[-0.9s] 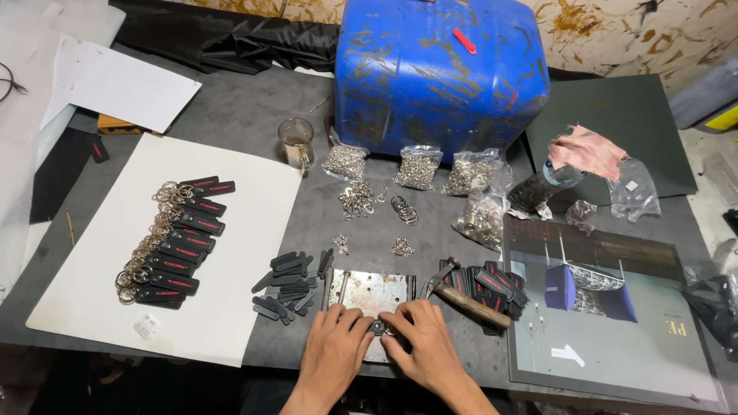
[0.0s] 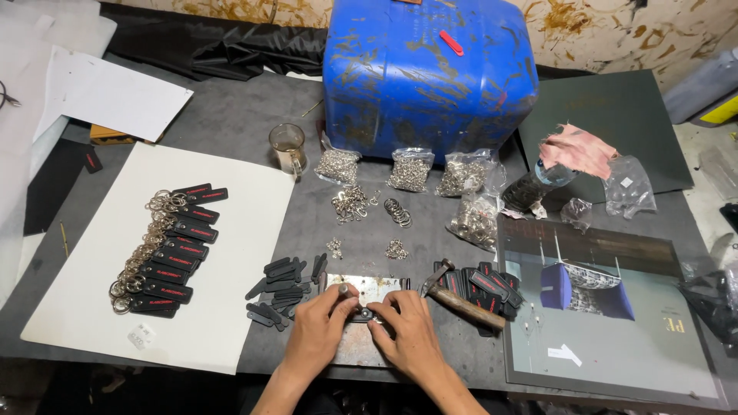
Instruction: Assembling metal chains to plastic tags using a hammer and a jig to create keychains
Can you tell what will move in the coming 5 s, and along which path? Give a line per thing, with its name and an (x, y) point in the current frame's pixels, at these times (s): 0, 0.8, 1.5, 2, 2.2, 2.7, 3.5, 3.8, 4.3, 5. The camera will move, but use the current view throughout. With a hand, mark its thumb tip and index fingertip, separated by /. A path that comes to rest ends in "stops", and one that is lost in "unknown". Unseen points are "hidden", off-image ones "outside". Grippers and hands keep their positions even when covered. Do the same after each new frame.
wooden-handled hammer: (455, 302) (455, 302) (452, 294) (447, 310) (495, 352) (476, 323) (459, 296) stops
metal punch rod: (345, 292) (367, 309) (370, 308) (374, 307) (373, 305) (375, 306) (335, 280) (351, 297) (335, 294) (331, 301)
black tag keychain with metal ring: (361, 315) (366, 319) (371, 317) (370, 318) (371, 317) (371, 318) (357, 316) (362, 318) (366, 330) (385, 341)
left hand: (353, 300)/(355, 298) (360, 308)/(369, 308) (354, 310)/(370, 311) (359, 310)/(372, 307) (360, 312)/(371, 312) (359, 310)/(371, 311) (334, 291)/(338, 304) (345, 310)/(344, 318) (339, 298)/(326, 282) (377, 346)/(378, 340)
right hand: (370, 323)/(369, 305) (370, 320)/(369, 304) (456, 305)/(469, 292) (443, 331)/(450, 317) (455, 375)/(460, 368) outside (471, 315)/(472, 298) (388, 329)/(392, 301) (383, 338)/(387, 326) (398, 342)/(402, 324)

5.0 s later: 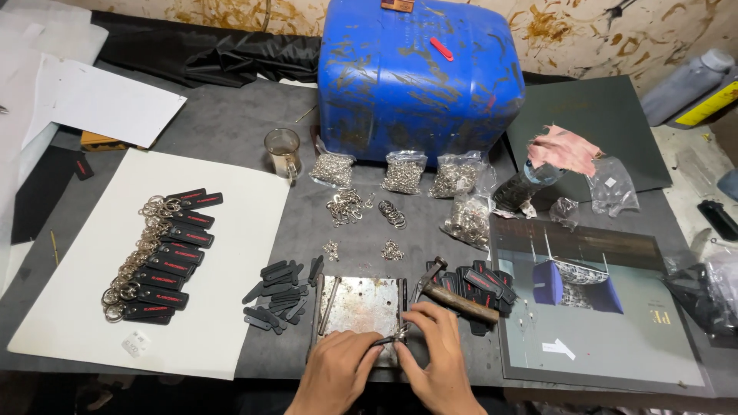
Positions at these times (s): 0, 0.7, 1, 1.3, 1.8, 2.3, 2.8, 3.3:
black tag keychain with metal ring: (387, 339) (389, 360) (387, 368) (390, 364) (384, 366) (357, 351) (304, 343) (191, 268)
left hand: (379, 345)/(380, 339) (392, 366)/(390, 355) (395, 366)/(396, 374) (395, 364)/(401, 363) (389, 365)/(395, 368) (361, 346)/(362, 326) (284, 324)/(300, 327) (169, 266)/(156, 253)
right hand: (400, 341)/(403, 323) (407, 349)/(402, 348) (408, 352)/(397, 358) (421, 341)/(404, 336) (407, 344)/(404, 359) (384, 339)/(386, 313) (325, 348)/(321, 348) (220, 270)/(219, 263)

